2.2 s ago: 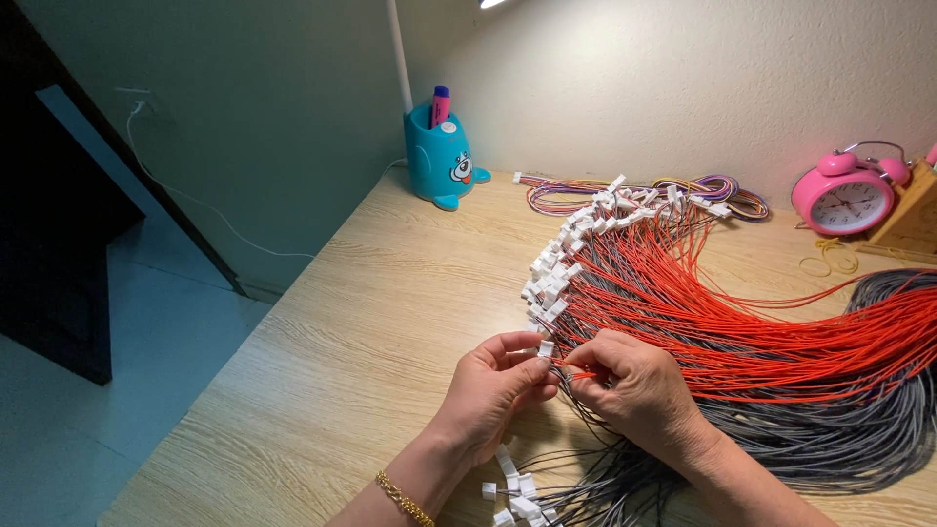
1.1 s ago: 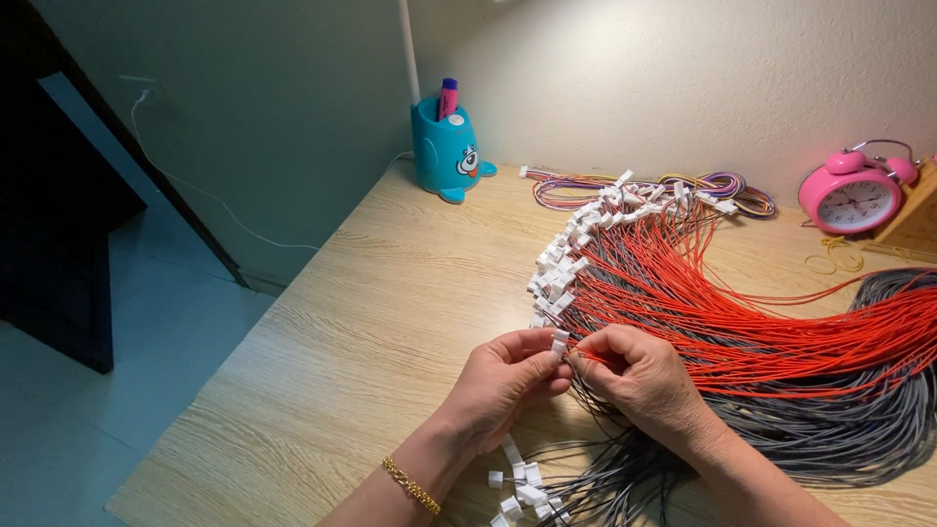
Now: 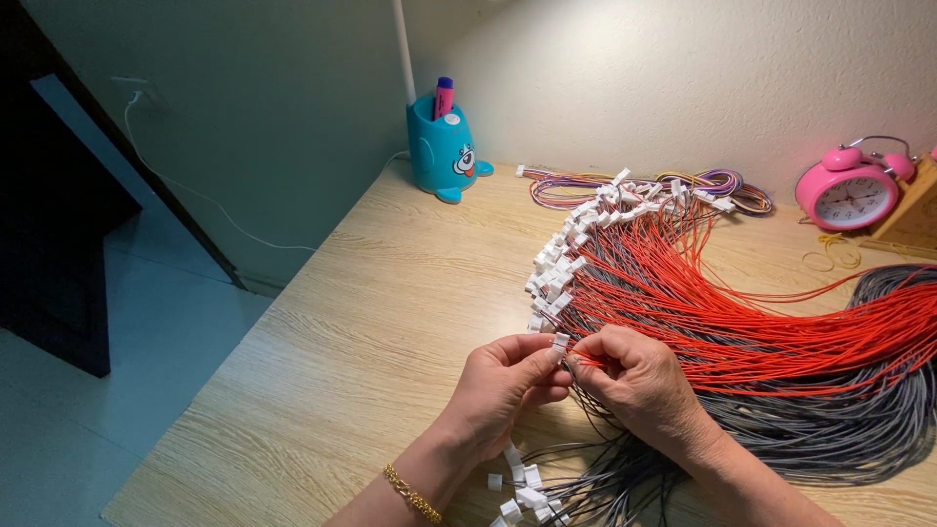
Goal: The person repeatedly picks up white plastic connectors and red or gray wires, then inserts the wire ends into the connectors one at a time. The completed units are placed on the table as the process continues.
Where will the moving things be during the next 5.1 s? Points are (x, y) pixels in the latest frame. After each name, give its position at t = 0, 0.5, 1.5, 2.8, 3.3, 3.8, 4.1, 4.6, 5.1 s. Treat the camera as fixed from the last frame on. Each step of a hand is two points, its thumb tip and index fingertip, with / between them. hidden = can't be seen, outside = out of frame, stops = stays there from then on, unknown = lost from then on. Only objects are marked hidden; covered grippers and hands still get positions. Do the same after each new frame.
white connector with gray wire: (561, 343) (554, 337) (537, 347) hidden hidden hidden hidden hidden hidden
white connector with gray wire: (511, 454) (511, 454) (511, 454) (537, 363) (541, 361) stops
small bunch of red wires: (590, 360) (583, 345) (572, 377) (576, 362) (581, 361) (583, 364) (584, 360) (582, 364) (586, 369)
left hand: (560, 353)/(561, 346) (553, 344)/(551, 328) (521, 436)/(526, 409) (536, 364)/(540, 355) (540, 366)/(542, 349) (539, 365)/(541, 347) (539, 366)/(541, 346) (539, 366)/(541, 347) (546, 369)/(542, 349)
right hand: (574, 365)/(577, 368) (568, 357)/(569, 361) (568, 391)/(565, 399) (566, 373)/(566, 380) (567, 371)/(572, 380) (569, 371)/(573, 385) (571, 365)/(575, 386) (568, 371)/(577, 390) (569, 374)/(586, 391)

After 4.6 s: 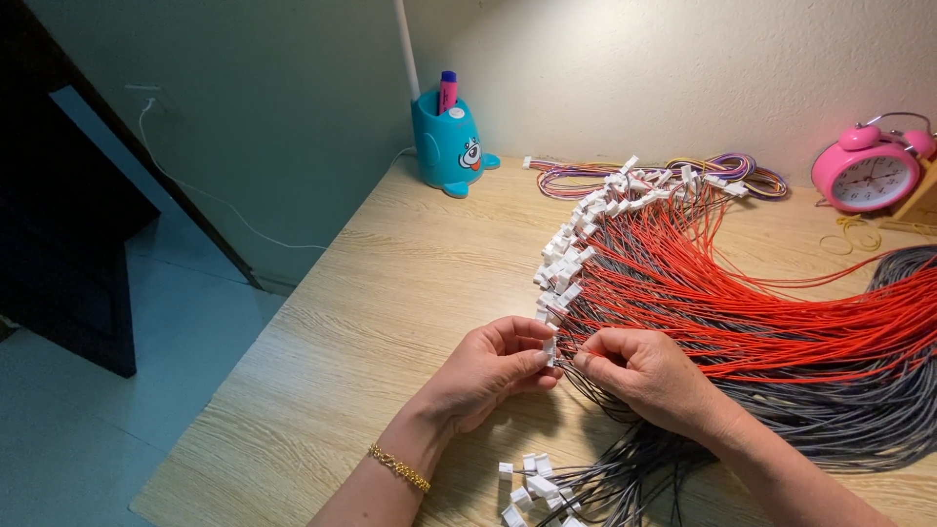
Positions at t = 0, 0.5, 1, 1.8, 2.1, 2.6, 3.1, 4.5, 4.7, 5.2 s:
white connector with gray wire: hidden hidden hidden hidden hidden (545, 470) (540, 441) (538, 357) (566, 322) (573, 325)
small bunch of red wires: (591, 353) (595, 358) (593, 358) (614, 421) (610, 423) (597, 416) (604, 389) (616, 358) (616, 330) (606, 332)
left hand: (547, 356)/(550, 337) (554, 359)/(550, 339) (561, 361)/(559, 338) (529, 345)/(544, 337) (534, 354)/(540, 345) (594, 511)/(544, 473) (574, 512)/(547, 506) (546, 372)/(551, 361) (572, 338)/(573, 319) (575, 330)/(579, 311)
right hand: (577, 360)/(587, 379) (579, 363)/(596, 379) (582, 367)/(576, 374) (609, 440)/(604, 435) (614, 442)/(621, 435) (606, 425)/(612, 420) (611, 400)/(611, 388) (599, 373)/(614, 365) (610, 336)/(613, 342) (602, 335)/(602, 344)

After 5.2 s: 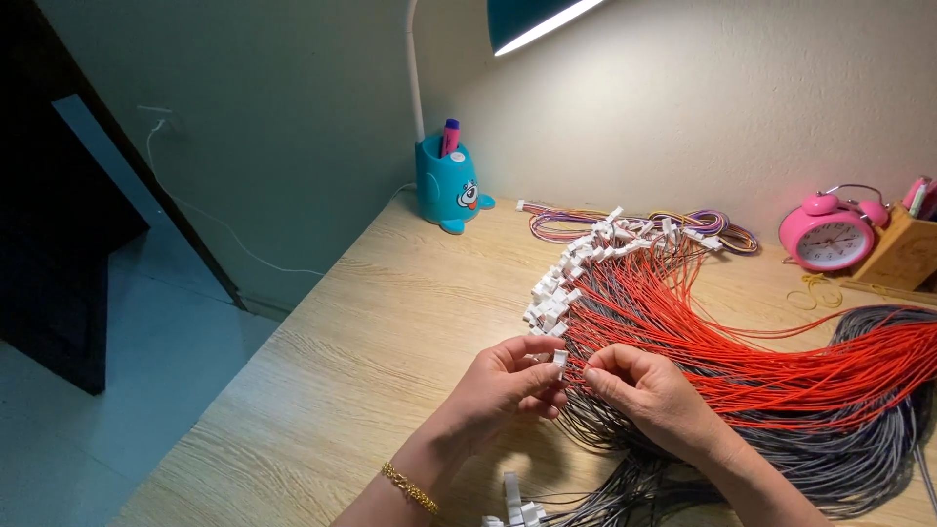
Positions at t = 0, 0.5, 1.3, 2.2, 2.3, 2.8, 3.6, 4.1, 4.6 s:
left hand: (561, 368)/(565, 350) (568, 367)/(567, 371) (560, 364)/(565, 355) (561, 367)/(562, 356) (561, 368)/(561, 355) (565, 374)/(562, 356) (555, 365)/(557, 353) (560, 367)/(566, 355) (573, 369)/(570, 372)

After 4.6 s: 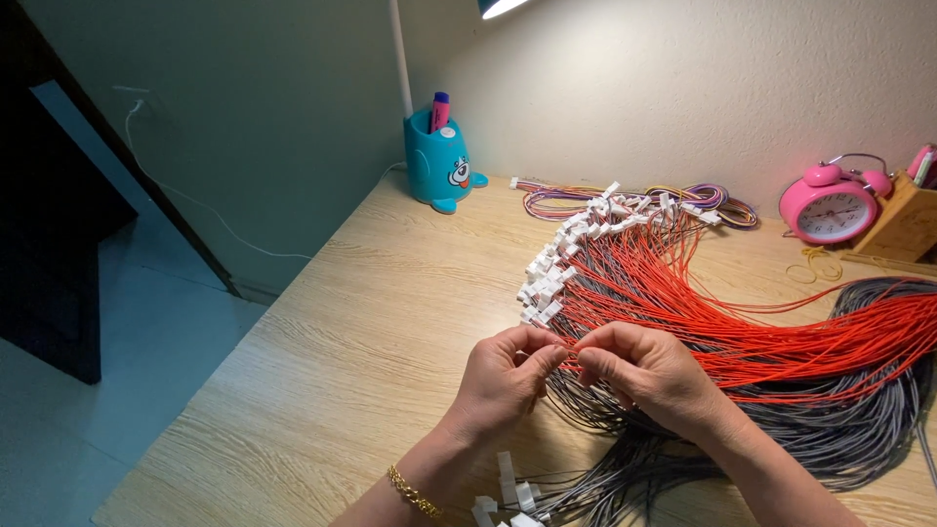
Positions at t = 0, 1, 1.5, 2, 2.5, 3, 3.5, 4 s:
white connector with gray wire: hidden hidden (530, 498) (511, 472) (506, 402) (537, 334) (538, 339) (544, 343)
small bunch of red wires: (577, 350) (590, 394) (597, 436) (609, 402) (611, 378) (605, 344) (588, 349) (580, 353)
left hand: (567, 349)/(564, 352) (591, 526)/(567, 490) outside/(556, 499) (543, 525)/(536, 463) (528, 417)/(536, 401) (553, 336)/(555, 321) (534, 343)/(542, 331) (544, 346)/(548, 340)
right hand: (582, 357)/(574, 359) (587, 407)/(590, 413) (595, 462)/(618, 462) (604, 429)/(628, 437) (601, 399)/(615, 415) (597, 354)/(598, 359) (587, 350)/(583, 351) (574, 363)/(575, 374)

